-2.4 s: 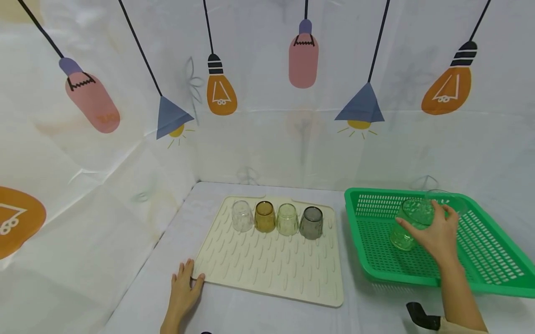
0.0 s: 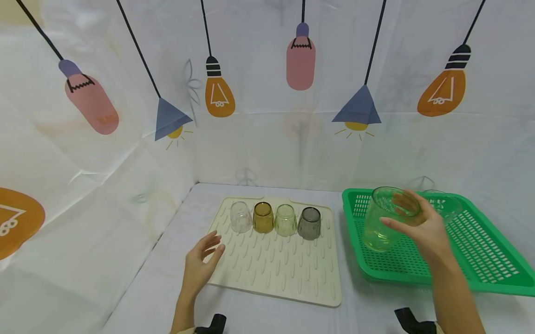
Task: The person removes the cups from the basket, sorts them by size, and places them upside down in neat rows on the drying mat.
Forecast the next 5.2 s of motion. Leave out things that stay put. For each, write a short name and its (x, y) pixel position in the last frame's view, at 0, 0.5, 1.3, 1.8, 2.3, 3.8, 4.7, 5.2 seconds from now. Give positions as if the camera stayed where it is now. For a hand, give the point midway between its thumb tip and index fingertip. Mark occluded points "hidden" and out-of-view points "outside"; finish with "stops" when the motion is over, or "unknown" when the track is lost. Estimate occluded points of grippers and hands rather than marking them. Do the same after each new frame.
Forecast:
tall green glass: (389, 219) (371, 218) (338, 226) (324, 235) (311, 239) (298, 241) (297, 243) (297, 238)
left hand: (220, 242) (234, 236) (254, 234) (270, 232) (285, 233) (295, 234) (297, 239) (284, 234)
right hand: (399, 206) (380, 205) (344, 213) (327, 223) (312, 229) (302, 237) (297, 245) (314, 240)

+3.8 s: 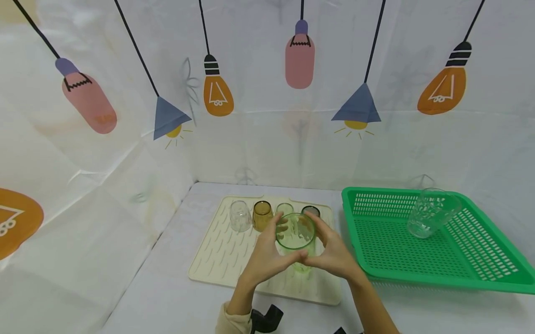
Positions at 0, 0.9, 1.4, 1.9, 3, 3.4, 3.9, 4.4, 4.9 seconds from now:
tall green glass: (298, 240) (297, 242) (297, 237) (296, 234) (303, 234) (314, 244) (312, 242) (295, 240) (276, 237)
left hand: (295, 233) (297, 238) (284, 233) (272, 232) (275, 234) (249, 243) (196, 259) (187, 268) (188, 270)
right hand: (302, 236) (296, 244) (314, 239) (334, 230) (329, 228) (331, 228) (318, 228) (296, 223) (275, 223)

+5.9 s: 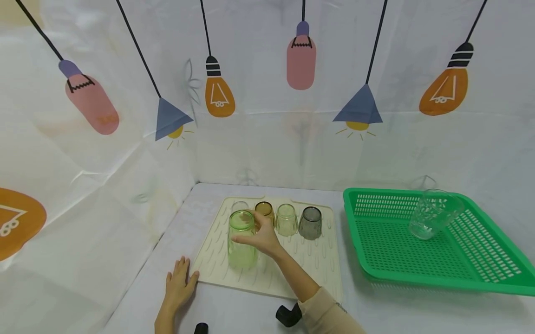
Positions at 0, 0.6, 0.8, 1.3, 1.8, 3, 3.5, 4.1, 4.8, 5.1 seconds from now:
tall green glass: (242, 239) (224, 242) stops
right hand: (236, 226) (214, 231) (210, 232) (213, 235) (238, 233) (389, 228) (429, 227) (457, 213) (452, 205) (450, 202)

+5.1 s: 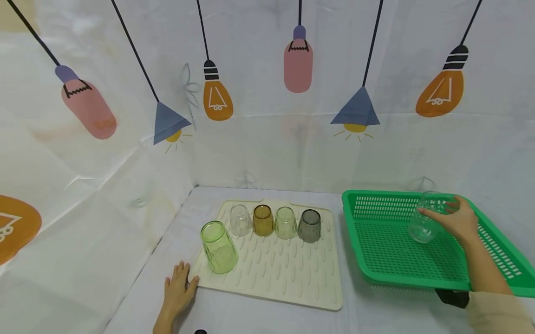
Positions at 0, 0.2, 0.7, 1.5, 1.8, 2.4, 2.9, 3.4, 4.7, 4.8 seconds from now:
tall clear glass: (432, 218) (430, 218) (423, 216) (413, 220) (408, 220) (391, 219) (368, 223) (341, 231) (300, 248) (299, 248)
left hand: (190, 276) (190, 275) (187, 272) (184, 262) (186, 257) (201, 247) (232, 242) (260, 240) (294, 241) (295, 241)
right hand: (448, 203) (448, 203) (442, 203) (432, 206) (429, 206) (405, 209) (378, 212) (346, 223) (306, 243) (304, 244)

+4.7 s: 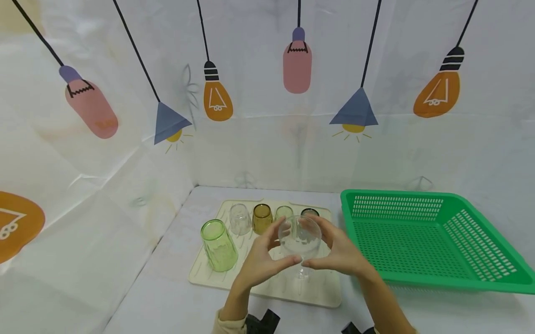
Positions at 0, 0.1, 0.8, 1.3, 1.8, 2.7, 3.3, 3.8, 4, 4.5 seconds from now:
tall clear glass: (299, 245) (298, 245) (295, 244) (289, 237) (298, 238) (312, 246) (287, 245) (267, 244) (260, 245) (251, 246)
left hand: (294, 239) (295, 239) (294, 240) (273, 236) (277, 236) (236, 262) (189, 278) (191, 274) (191, 274) unknown
right hand: (305, 241) (303, 241) (298, 246) (331, 241) (320, 239) (318, 236) (286, 232) (263, 233) (255, 234) (245, 236)

